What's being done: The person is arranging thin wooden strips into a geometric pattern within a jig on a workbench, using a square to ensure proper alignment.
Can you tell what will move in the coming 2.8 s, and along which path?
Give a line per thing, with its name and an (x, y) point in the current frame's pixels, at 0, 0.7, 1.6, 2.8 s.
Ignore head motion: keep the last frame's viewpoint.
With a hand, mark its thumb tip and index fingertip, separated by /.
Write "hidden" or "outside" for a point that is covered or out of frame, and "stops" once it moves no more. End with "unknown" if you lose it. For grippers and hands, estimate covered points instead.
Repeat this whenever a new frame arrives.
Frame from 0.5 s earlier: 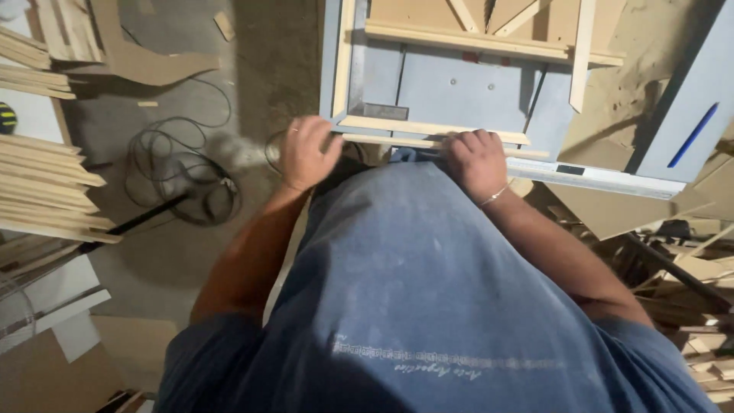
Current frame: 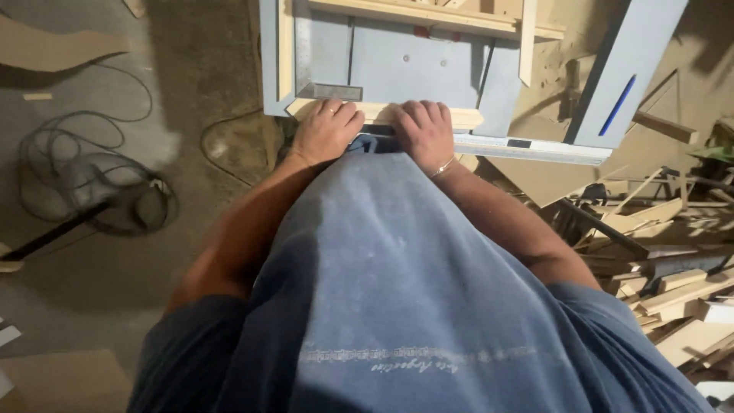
left hand: (358, 121)/(358, 117) (359, 119)/(361, 113) (362, 116)/(360, 117) (321, 94)/(308, 77)
right hand: (395, 120)/(394, 112) (497, 124)/(491, 120) (493, 126)/(489, 117) (416, 118)/(415, 103)

